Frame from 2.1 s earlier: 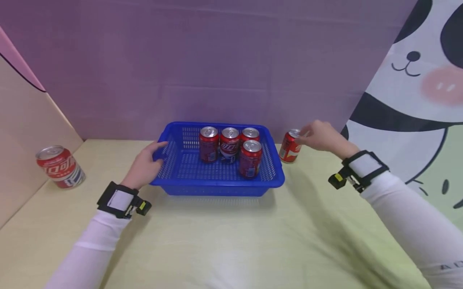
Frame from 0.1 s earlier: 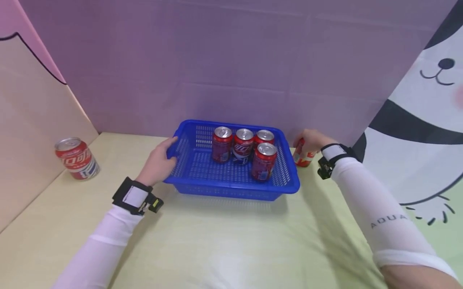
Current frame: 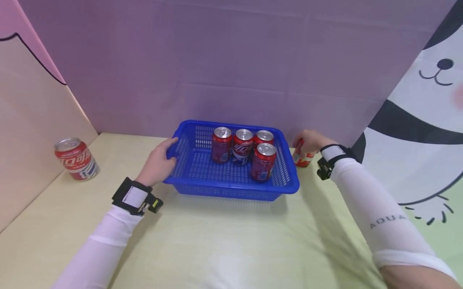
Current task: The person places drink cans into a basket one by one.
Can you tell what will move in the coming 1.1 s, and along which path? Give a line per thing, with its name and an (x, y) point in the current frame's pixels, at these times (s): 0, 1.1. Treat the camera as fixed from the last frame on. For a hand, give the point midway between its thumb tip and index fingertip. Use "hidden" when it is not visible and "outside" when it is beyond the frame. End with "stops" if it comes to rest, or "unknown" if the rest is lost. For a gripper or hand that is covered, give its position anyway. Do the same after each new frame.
red cola can: (304, 153) (308, 116)
right hand: (298, 152) (305, 115)

